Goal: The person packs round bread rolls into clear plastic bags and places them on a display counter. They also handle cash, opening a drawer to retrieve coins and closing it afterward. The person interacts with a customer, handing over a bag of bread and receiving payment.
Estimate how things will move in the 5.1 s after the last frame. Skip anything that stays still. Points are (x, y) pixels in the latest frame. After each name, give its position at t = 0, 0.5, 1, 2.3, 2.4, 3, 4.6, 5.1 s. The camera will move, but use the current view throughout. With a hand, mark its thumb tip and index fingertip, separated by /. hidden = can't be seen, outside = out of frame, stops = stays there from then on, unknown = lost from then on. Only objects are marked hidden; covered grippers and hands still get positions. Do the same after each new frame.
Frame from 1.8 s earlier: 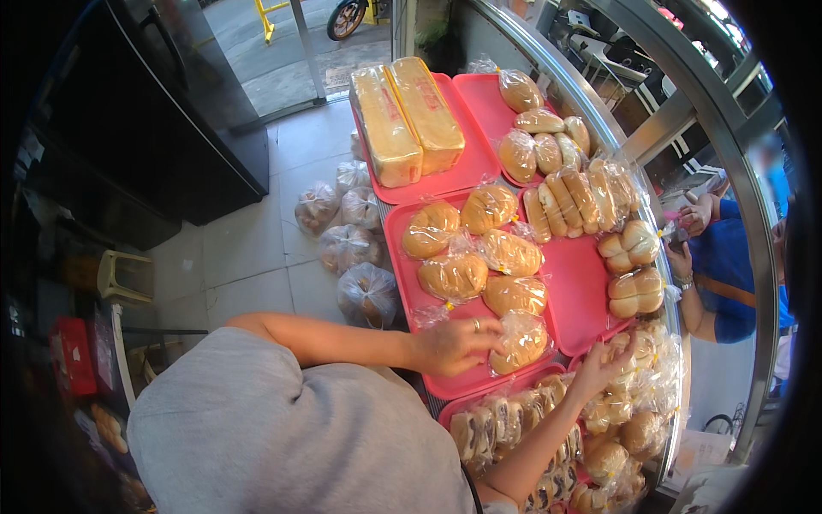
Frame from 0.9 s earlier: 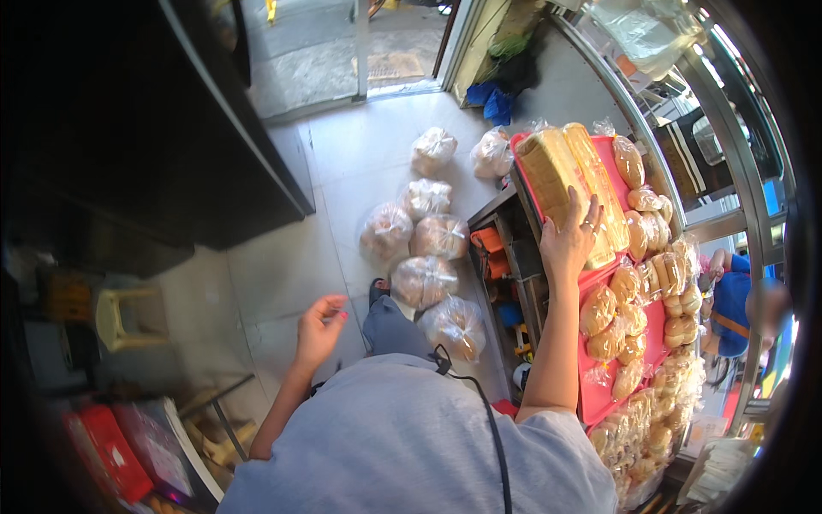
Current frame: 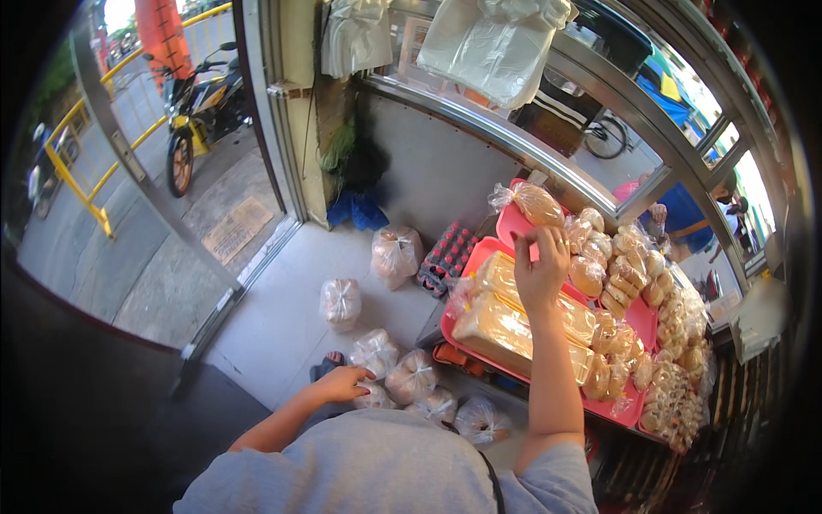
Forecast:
metal-framed sliding glass door: (109, 212) (109, 212) (116, 215) (165, 153) (166, 155) (176, 152) hidden hidden
thin black metal rod: (308, 128) (308, 128) (308, 128) (330, 72) (330, 72) (401, 157) (417, 159) (415, 156)
left hand: (364, 393)/(369, 378) (166, 226)/(149, 230) (134, 204)/(132, 209) (198, 143)/(196, 148) (200, 141)/(198, 146) (211, 130)/(209, 134) unknown
right hand: (519, 232)/(527, 235) (477, 99)/(482, 88) (313, 55)/(329, 42) (337, 14)/(343, 5) (337, 11)/(342, 4) (370, 152)/(368, 147) (399, 153)/(402, 150) (396, 146)/(401, 144)

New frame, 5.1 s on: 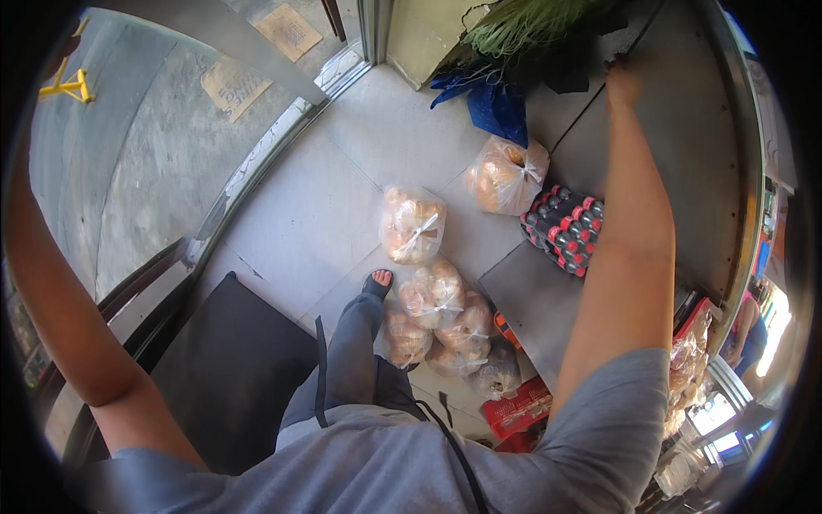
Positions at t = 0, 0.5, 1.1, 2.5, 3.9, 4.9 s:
metal-framed sliding glass door: hidden (150, 132) (135, 98) (123, 110) (146, 106) (143, 77)
thin black metal rod: (614, 75) (639, 42) (622, 25) (630, 16) hidden hidden
right hand: (608, 56)/(614, 54) (618, 41)/(618, 48) (606, 33)/(603, 36) outside unknown

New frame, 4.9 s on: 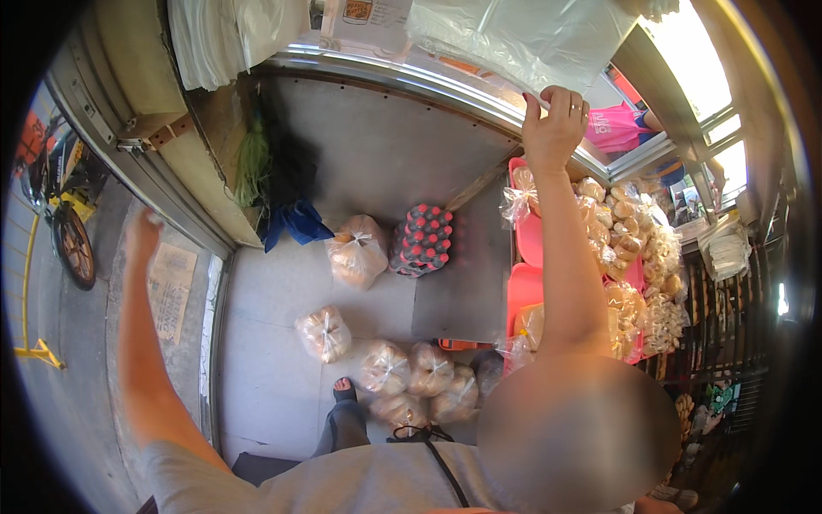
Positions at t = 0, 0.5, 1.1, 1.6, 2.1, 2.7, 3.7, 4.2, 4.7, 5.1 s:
translucent plastic carrier bag: (520, 39) (515, 27) (504, 20) (520, 22) (441, 254) (548, 426) (614, 433) (649, 374) (660, 372) (661, 362)
metal-framed sliding glass door: (116, 296) (115, 346) (115, 346) (115, 346) (115, 346) (115, 346) hidden hidden hidden hidden
left hand: (158, 229)/(150, 214) (295, 446)/(288, 438) (321, 385)/(310, 369) (319, 418)/(309, 403) (409, 391)/(424, 362) (558, 428)/(552, 429) (622, 380)/(618, 383) (653, 332)/(649, 325) (659, 381)/(656, 375) (657, 367)/(654, 368)
right hand: (534, 96)/(542, 95) (548, 80)/(549, 73) (553, 69)/(557, 63) (554, 59)/(556, 64) (428, 379)/(423, 371) (544, 431)/(546, 425) (612, 466)/(600, 449) (654, 398)/(655, 393) (665, 372)/(664, 368) (659, 361)/(656, 361)

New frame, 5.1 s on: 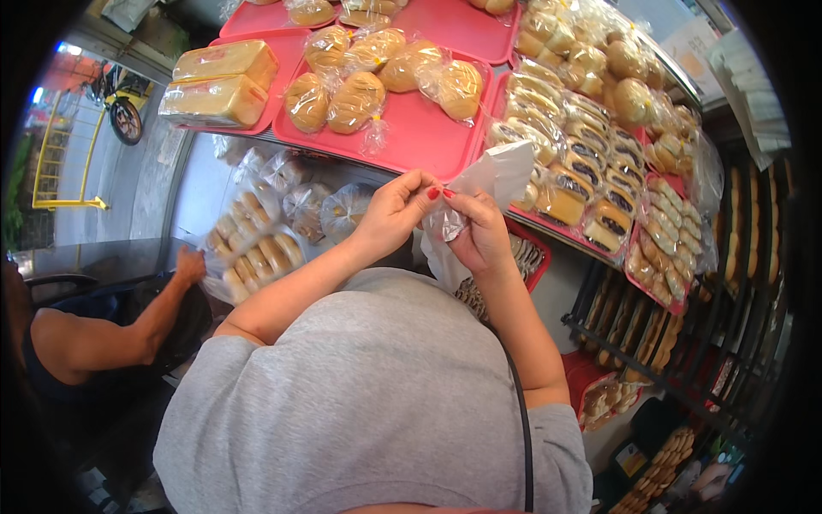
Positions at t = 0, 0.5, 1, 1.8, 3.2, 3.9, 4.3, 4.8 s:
wrapped sliced bread loaf: (213, 102) (213, 102) (213, 102) (213, 102) (355, 73) (505, 6) outside hidden
translucent plastic carrier bag: (478, 199) (440, 100) (404, 89) (431, 68) outside outside hidden hidden
left hand: (442, 197)/(437, 201) (401, 86)/(407, 94) (358, 58)/(366, 57) (271, 56)/(274, 50) outside outside outside outside
right hand: (455, 186)/(445, 182) (428, 86)/(411, 77) (402, 67)/(400, 65) (536, 58)/(516, 43) outside (548, 55)/(556, 27) (664, 37)/(630, 1) unknown

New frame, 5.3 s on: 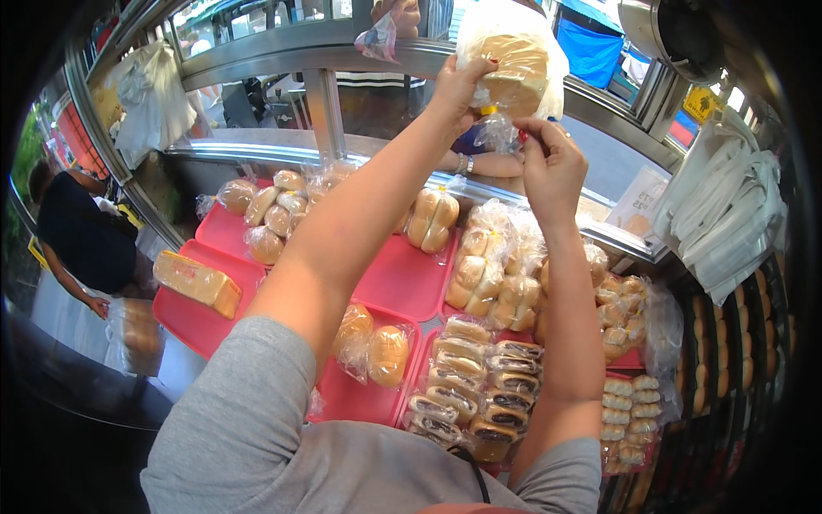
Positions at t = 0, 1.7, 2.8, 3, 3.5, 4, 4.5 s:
purple banknote: (378, 40) (274, 380) hidden hidden outside hidden hidden
left hand: (491, 64)/(487, 57) (289, 375)/(284, 362) unknown
right hand: (529, 137)/(524, 119) (472, 111)/(499, 93) unknown

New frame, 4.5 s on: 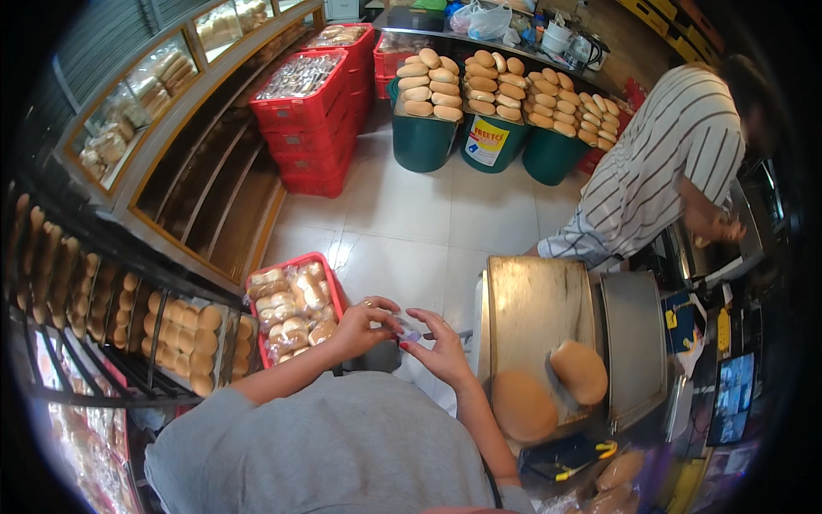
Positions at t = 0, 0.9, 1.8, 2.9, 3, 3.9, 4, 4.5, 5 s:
purple banknote: (406, 332) (386, 71) (422, 34) hidden hidden hidden hidden hidden hidden
small bunch of coins: hidden hidden hidden hidden hidden hidden (431, 30) (427, 20) (407, 13)
left hand: (392, 334)/(397, 326) (381, 67)/(381, 67) (420, 31)/(420, 30) (425, 17)/(426, 18) (424, 16)/(425, 18) (423, 32)/(431, 33) (424, 31)/(428, 31) (425, 20)/(427, 19) (407, 12)/(408, 12)
right hand: (408, 339)/(412, 315) (428, 80)/(426, 80) (437, 26)/(438, 18) outside outside outside outside outside (432, 29)/(432, 18)

